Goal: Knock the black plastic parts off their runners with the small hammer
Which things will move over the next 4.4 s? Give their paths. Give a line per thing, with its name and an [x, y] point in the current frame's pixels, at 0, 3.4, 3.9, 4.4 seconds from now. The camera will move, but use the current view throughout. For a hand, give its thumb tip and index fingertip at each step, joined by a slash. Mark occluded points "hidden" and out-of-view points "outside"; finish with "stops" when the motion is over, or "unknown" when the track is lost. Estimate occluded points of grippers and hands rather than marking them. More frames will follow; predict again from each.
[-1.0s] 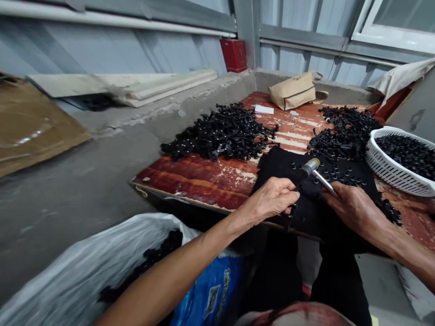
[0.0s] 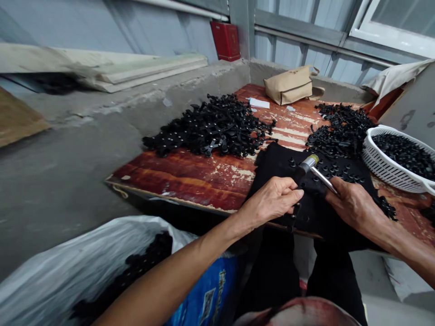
small hammer with yellow and black head: [318, 174] hidden hidden [367, 195]
black plastic runner with parts: [295, 206] [308, 194] [311, 193] [311, 191]
left hand: [303, 192]/[296, 201] [312, 189]/[301, 183] stops

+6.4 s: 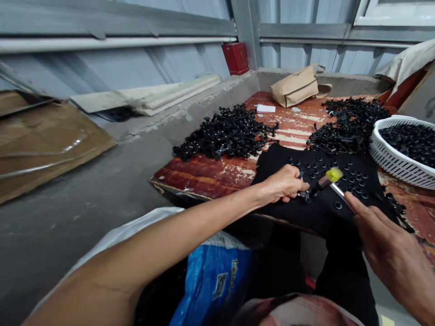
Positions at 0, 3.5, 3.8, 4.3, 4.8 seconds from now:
small hammer with yellow and black head: [336, 188] [373, 225] [365, 198] [345, 193] [361, 194]
left hand: [309, 187]/[300, 183] [317, 187]/[310, 187] stops
right hand: [363, 227]/[348, 197] [372, 260]/[365, 239] [381, 243]/[379, 207] [376, 241]/[363, 204] [377, 240]/[369, 204]

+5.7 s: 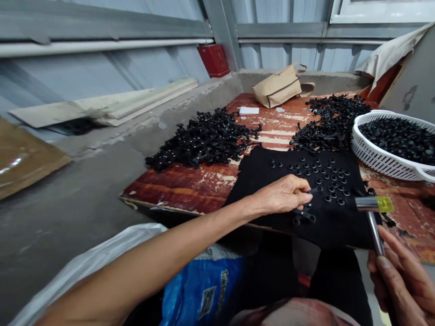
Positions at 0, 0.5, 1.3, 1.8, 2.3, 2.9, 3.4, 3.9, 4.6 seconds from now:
small hammer with yellow and black head: [372, 222] [367, 224] [360, 226] [363, 227] [362, 227] [361, 227] [361, 227] [360, 208] [336, 183]
black plastic runner with parts: [304, 212] [309, 199] stops
left hand: [310, 199]/[305, 204] [310, 186]/[302, 195] stops

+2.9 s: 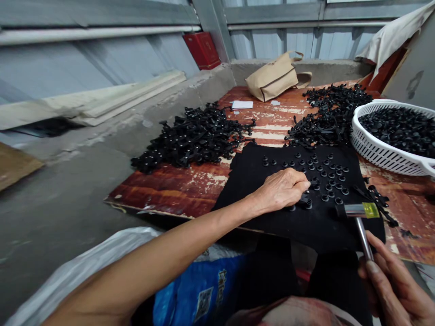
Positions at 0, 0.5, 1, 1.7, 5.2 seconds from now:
small hammer with yellow and black head: [361, 228] [361, 228] [360, 209] [334, 182] hidden
black plastic runner with parts: [305, 198] [305, 198] [307, 198] [307, 197] [320, 202]
left hand: [306, 184]/[298, 195] [306, 185]/[301, 197] [304, 185]/[298, 198] [304, 185]/[299, 197] [305, 199]/[320, 195]
right hand: [367, 265]/[366, 237] [365, 266]/[366, 237] [371, 254]/[369, 220] [364, 227]/[348, 191] unknown

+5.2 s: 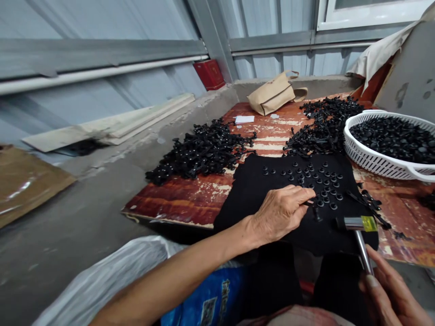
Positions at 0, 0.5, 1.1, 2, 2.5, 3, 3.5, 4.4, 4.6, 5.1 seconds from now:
black plastic runner with parts: [315, 206] [319, 220] [316, 222] [307, 215] [312, 219] stops
left hand: [301, 204]/[315, 200] [310, 205]/[319, 202] [306, 207]/[319, 203] [306, 202]/[307, 203] [313, 202]/[314, 208] stops

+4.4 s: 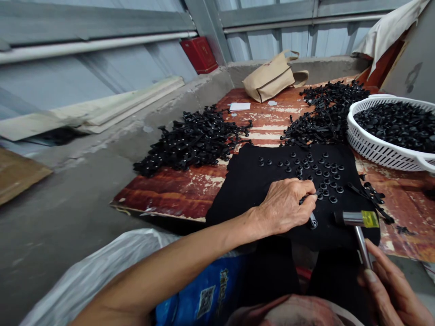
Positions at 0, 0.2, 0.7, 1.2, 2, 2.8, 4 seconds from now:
small hammer with yellow and black head: [360, 235] [359, 235] [359, 235] [350, 195] [339, 189] hidden [351, 185]
right hand: [366, 273]/[366, 246] [367, 273]/[366, 244] [366, 275]/[366, 244] [377, 251]/[368, 213] [379, 244]/[360, 204] unknown

